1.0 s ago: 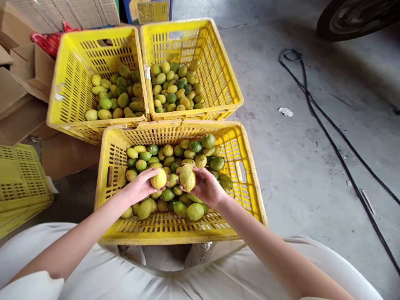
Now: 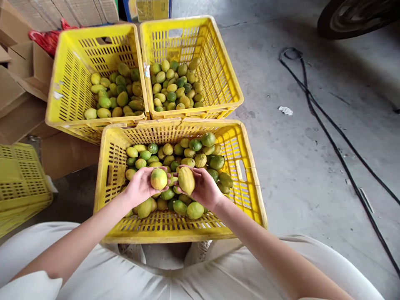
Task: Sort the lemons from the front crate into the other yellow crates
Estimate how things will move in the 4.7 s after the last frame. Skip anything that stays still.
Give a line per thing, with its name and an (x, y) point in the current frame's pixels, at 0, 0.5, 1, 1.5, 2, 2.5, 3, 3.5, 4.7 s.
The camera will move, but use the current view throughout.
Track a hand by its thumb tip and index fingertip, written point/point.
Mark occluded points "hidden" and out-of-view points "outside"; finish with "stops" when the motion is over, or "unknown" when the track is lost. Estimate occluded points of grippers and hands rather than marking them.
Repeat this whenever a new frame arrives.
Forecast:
left hand: (157, 169)/(164, 168) (160, 169)/(164, 171) (164, 172)/(162, 172) (164, 172)/(165, 169) (158, 171)/(165, 168) (160, 168)/(168, 168) (160, 167)/(164, 168) (164, 169)/(164, 168) (167, 177)/(163, 174)
right hand: (188, 169)/(181, 167) (186, 168)/(183, 168) (184, 175)/(183, 167) (186, 169)/(185, 166) (185, 172)/(180, 171) (190, 169)/(180, 172) (189, 167)/(185, 168) (188, 165)/(187, 166) (179, 171)/(181, 171)

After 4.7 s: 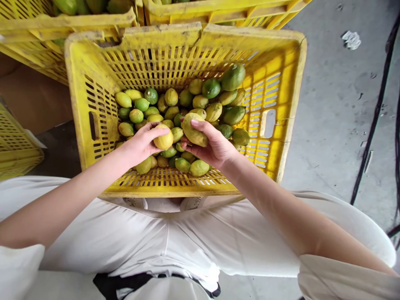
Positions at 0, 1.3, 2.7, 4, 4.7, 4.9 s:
bright yellow lemon: (162, 137) (167, 134) (152, 109) (159, 154) hidden hidden
left hand: (169, 129)/(163, 125) (172, 126)/(170, 126) (148, 92)/(160, 102) (172, 149)/(164, 148) unknown
right hand: (186, 119)/(189, 120) (196, 116)/(190, 114) (193, 119)/(183, 115) outside (279, 80)/(291, 65) (305, 64)/(319, 49)

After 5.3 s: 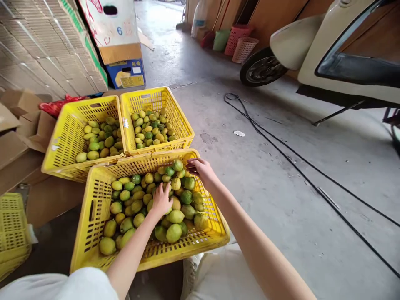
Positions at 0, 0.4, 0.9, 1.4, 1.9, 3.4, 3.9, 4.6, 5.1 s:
small yellow lemon: hidden (143, 197) (130, 196) (136, 207) (138, 203) (118, 201) (128, 198) (127, 200) (127, 195)
large pale green lemon: (177, 165) (172, 174) (161, 192) (161, 201) (164, 204) (174, 194) (167, 194) (170, 190) (167, 193)
left hand: (176, 196)/(172, 182) (151, 186)/(147, 192) (130, 188)/(135, 185) (138, 198)/(142, 197) (138, 195)/(141, 190) (122, 188)/(125, 191) (133, 191)/(135, 189) (132, 189)/(135, 190) (122, 191)/(127, 185)
right hand: (189, 163)/(188, 162) (174, 173)/(172, 160) (156, 183)/(154, 184) (158, 200)/(155, 187) (153, 207)/(159, 195) (167, 184)/(171, 184) (166, 186)/(163, 183) (165, 185)/(166, 184) (168, 187)/(162, 185)

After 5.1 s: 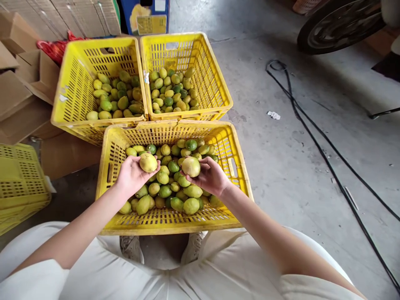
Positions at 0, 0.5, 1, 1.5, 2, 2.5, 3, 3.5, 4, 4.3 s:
small yellow lemon: (148, 163) (152, 166) (152, 173) (151, 171) (151, 174) (149, 183) (147, 175) (159, 171) (149, 177) (159, 172)
large pale green lemon: (191, 167) (191, 170) (196, 170) (195, 168) (201, 172) (198, 175) (193, 172) (190, 167) (195, 169) (195, 169)
left hand: (143, 157)/(148, 152) (148, 159)/(154, 156) (157, 162)/(161, 163) (154, 161)/(155, 161) (149, 164)/(155, 164) (157, 164)/(156, 173) (157, 159)/(155, 164) (158, 165)/(161, 160) (151, 159)/(159, 166) (162, 164)/(165, 161)

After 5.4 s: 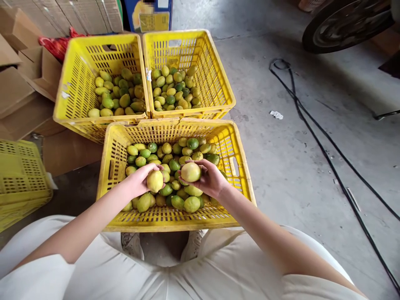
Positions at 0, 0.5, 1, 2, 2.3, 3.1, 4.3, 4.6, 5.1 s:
small yellow lemon: (154, 180) (150, 188) (160, 183) (160, 173) (157, 171) (157, 172) (158, 173) (154, 180) (156, 185)
large pale green lemon: (191, 172) (196, 173) (196, 178) (190, 167) (192, 167) (202, 169) (191, 170) (189, 174) (170, 136)
left hand: (161, 170)/(162, 168) (163, 175)/(161, 175) (171, 175)/(167, 175) (161, 165)/(164, 161) (165, 166)/(166, 165) (161, 161)/(166, 161) (161, 166)/(165, 163) (160, 172)/(157, 170) (163, 176)/(161, 175)
right hand: (191, 162)/(188, 160) (195, 163)/(190, 159) (189, 161)/(193, 163) (190, 155)/(190, 155) (192, 157)/(190, 154) (198, 154)/(196, 155) (188, 157)/(187, 162) (188, 164)/(187, 167) (171, 120)/(166, 124)

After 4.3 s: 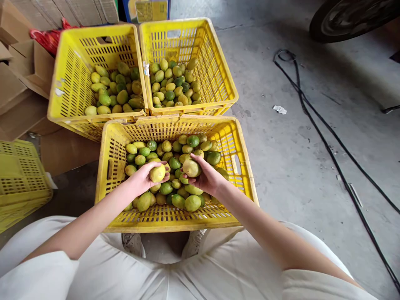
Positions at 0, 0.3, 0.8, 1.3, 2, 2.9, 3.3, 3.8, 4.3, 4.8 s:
small yellow lemon: (157, 172) (154, 180) (156, 185) (159, 192) hidden hidden hidden hidden hidden hidden
large pale green lemon: (191, 168) (190, 172) (169, 134) (127, 91) stops
large oval yellow lemon: (144, 202) (144, 202) (144, 202) (144, 202) (144, 202) (144, 202) (144, 202) (152, 193) (164, 181) (155, 172)
left hand: (161, 166)/(165, 162) (159, 172)/(156, 170) (163, 176)/(161, 174) (165, 185)/(161, 185) (102, 120)/(132, 113) (147, 185)/(153, 167) (150, 201)/(150, 176) (145, 204)/(156, 193) (170, 182)/(169, 176) (157, 163)/(161, 155)
right hand: (188, 156)/(187, 161) (189, 163)/(187, 165) (170, 118)/(164, 122) (221, 128)/(221, 120) (229, 146)/(234, 139) (214, 173)/(206, 162) (218, 176)/(198, 169) (203, 180)/(200, 170) (188, 179)/(190, 173) (195, 175)/(191, 159)

